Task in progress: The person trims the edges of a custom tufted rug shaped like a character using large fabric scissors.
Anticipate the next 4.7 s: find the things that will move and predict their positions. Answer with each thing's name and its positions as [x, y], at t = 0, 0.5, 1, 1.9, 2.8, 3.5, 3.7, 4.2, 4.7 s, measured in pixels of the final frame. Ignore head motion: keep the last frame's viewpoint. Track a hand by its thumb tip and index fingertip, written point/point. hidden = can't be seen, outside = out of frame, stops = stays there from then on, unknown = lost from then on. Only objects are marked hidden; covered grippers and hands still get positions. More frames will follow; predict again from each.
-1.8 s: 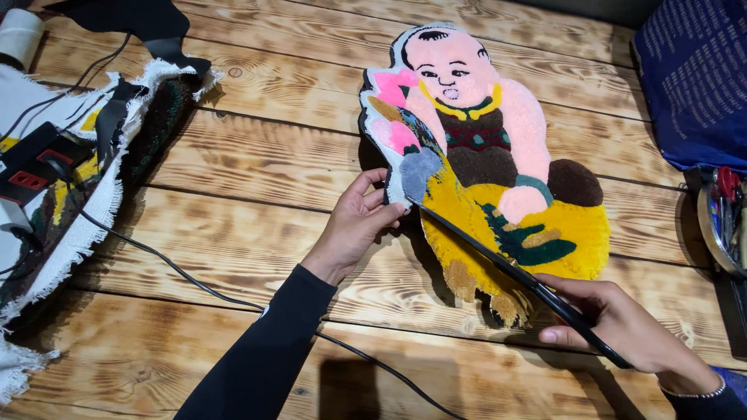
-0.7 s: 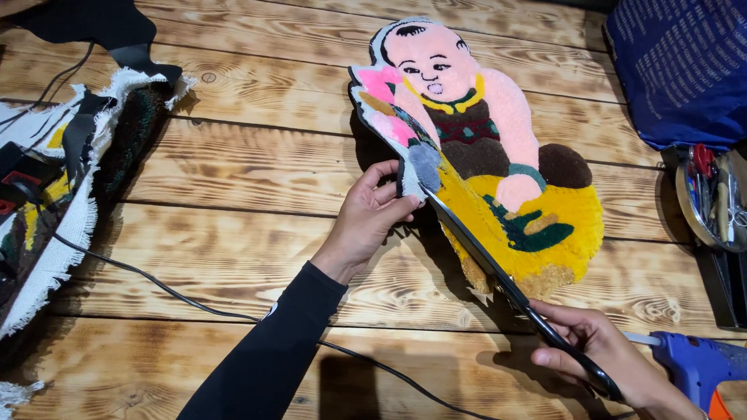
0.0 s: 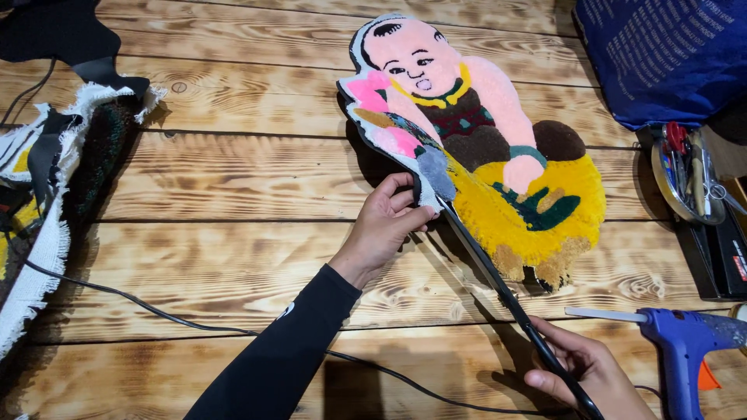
tufted character rug: [479, 152] [481, 152] [482, 148] [491, 145] [503, 144] [499, 136] [488, 134] [437, 125] [391, 106]
large black fabric scissors: [514, 306] [521, 300] [537, 294] [559, 294] [556, 309] [562, 323] [573, 259] [546, 180] [560, 200]
left hand: [431, 211]/[425, 184] [432, 193]/[431, 185] [444, 189]/[441, 177] [458, 192]/[458, 173] [473, 207]/[472, 187] [444, 173]/[450, 177] [424, 162]/[433, 162] [389, 179]/[398, 177] [419, 177]/[421, 175]
right hand: [532, 378]/[528, 327] [545, 370]/[544, 320] [559, 363]/[561, 312] [571, 360]/[576, 305] [573, 381]/[579, 329] [574, 402]/[573, 345] [550, 299]/[547, 281] [520, 218]/[524, 198] [571, 260]/[583, 206]

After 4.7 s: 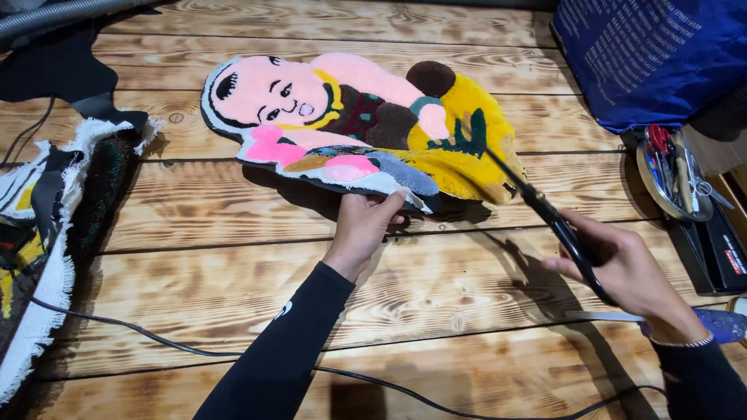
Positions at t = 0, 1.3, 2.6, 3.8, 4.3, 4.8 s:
large black fabric scissors: [539, 207] [515, 283] [519, 276] [520, 266] [536, 257] [542, 251]
left hand: [404, 192]/[406, 190] [428, 194]/[423, 177] [430, 194]/[428, 176] [428, 197]/[429, 181] [424, 189]/[419, 183] [425, 190]/[423, 186]
right hand: [554, 263]/[561, 211] [523, 336]/[526, 290] [525, 333]/[534, 286] [528, 321]/[535, 273] [548, 307]/[549, 256] [557, 304]/[549, 248]

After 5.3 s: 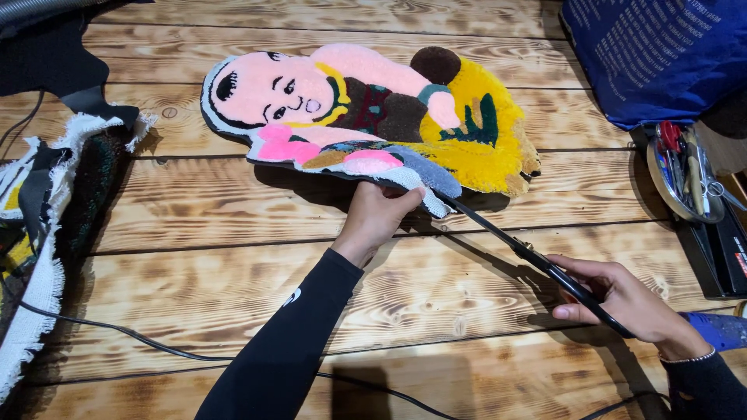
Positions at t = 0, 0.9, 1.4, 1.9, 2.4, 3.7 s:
large black fabric scissors: [537, 259] [526, 272] [528, 264] [533, 265] [527, 271] [533, 275]
left hand: [423, 191]/[422, 188] [428, 188]/[426, 185] [428, 192]/[427, 188] [429, 196]/[429, 194] [436, 201]/[436, 195] [436, 193]/[434, 185]
right hand: [549, 313]/[545, 263] [533, 328]/[539, 275] [537, 321]/[544, 269] [543, 325]/[549, 271] [542, 326]/[542, 276] [545, 330]/[541, 278]

